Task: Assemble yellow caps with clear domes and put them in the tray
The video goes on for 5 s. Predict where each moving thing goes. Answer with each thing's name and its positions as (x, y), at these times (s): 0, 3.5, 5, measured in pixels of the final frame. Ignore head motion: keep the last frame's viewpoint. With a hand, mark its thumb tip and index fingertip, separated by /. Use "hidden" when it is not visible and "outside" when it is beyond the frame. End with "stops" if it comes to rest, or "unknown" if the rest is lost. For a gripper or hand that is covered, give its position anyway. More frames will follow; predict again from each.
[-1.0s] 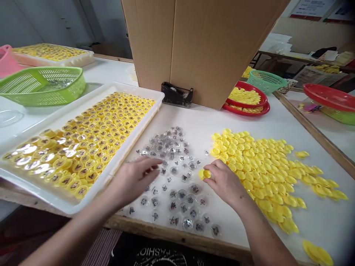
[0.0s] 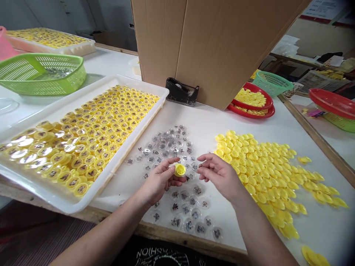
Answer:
yellow cap: (180, 170) (73, 159) hidden
left hand: (177, 166)/(180, 162) (71, 162)/(78, 162) (224, 188)/(224, 180)
right hand: (199, 168)/(197, 161) (199, 180)/(199, 172) (253, 176)/(249, 175)

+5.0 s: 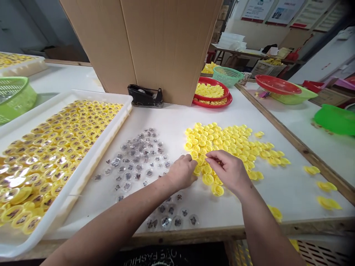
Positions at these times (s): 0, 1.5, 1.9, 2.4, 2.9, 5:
yellow cap: (196, 171) (150, 181) (154, 179) (154, 185) (151, 186) (29, 186)
clear printed dome: hidden (155, 178) (157, 177) (157, 182) (152, 185) hidden
left hand: (194, 176)/(194, 169) (152, 189)/(150, 176) (154, 183)/(159, 174) (150, 179)/(156, 177) (148, 180)/(157, 178) (16, 192)/(44, 188)
right hand: (209, 159)/(206, 159) (158, 176)/(154, 173) (159, 183)/(155, 177) (165, 184)/(151, 179) (159, 187)/(143, 182) unknown

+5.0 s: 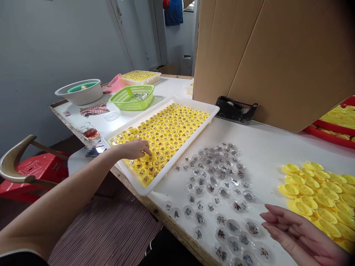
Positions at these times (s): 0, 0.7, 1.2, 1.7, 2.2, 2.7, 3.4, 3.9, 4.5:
yellow cap: hidden hidden (316, 231) (254, 212) (233, 192) (245, 206) (247, 209) stops
clear printed dome: hidden hidden hidden hidden (250, 199) (256, 209) (252, 210) stops
left hand: (143, 154)/(152, 158) (140, 163)/(146, 168) (231, 202)/(235, 202) (253, 206)/(252, 206) (236, 190)/(234, 185) (246, 203)/(247, 196) (249, 212)/(251, 202) (251, 219)/(251, 200) (251, 223)/(252, 204)

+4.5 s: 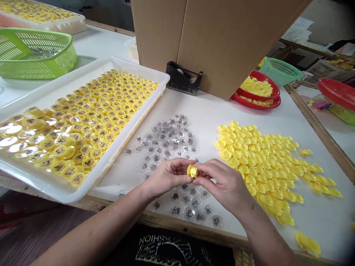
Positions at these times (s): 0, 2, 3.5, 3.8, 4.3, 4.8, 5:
yellow cap: hidden (237, 159) (187, 163) (185, 161) (185, 161) (192, 168) (192, 168)
left hand: (194, 182)/(196, 165) (96, 138)/(107, 134) (188, 158)/(190, 158) (186, 157)/(188, 157) (185, 156)/(188, 157) (193, 166)/(193, 163) (193, 168)/(194, 164)
right hand: (197, 177)/(194, 171) (237, 160)/(235, 157) (205, 172)/(201, 165) (210, 171)/(206, 166) (206, 173)/(205, 169) (205, 177)/(205, 165) (202, 177)/(200, 166)

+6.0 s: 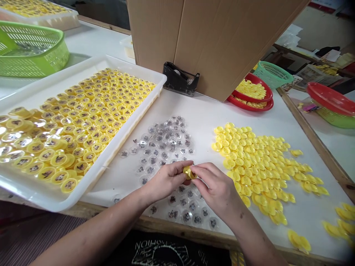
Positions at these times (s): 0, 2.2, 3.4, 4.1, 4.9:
yellow cap: hidden (232, 177) (215, 176) (179, 152) (192, 172)
clear printed dome: hidden (201, 173) (201, 173) (201, 173) (194, 171)
left hand: (193, 176)/(194, 164) (122, 161)/(130, 149) (185, 166)/(187, 166) (177, 152)/(181, 149) (192, 173)/(195, 166)
right hand: (198, 177)/(188, 169) (235, 180)/(232, 174) (225, 182)/(215, 174) (207, 175)/(197, 167) (197, 177)/(196, 167)

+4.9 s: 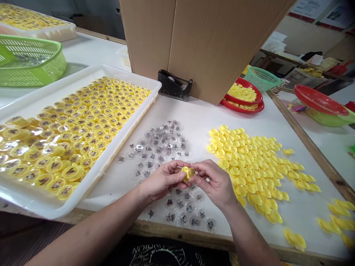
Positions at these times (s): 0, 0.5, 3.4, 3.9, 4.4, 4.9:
yellow cap: hidden hidden (225, 164) (204, 168) (178, 158) (177, 160)
right hand: (192, 178)/(191, 169) (193, 180)/(189, 172) (228, 168)/(225, 164) (204, 171)/(208, 166) (195, 163)/(191, 157) (194, 168)/(190, 168)

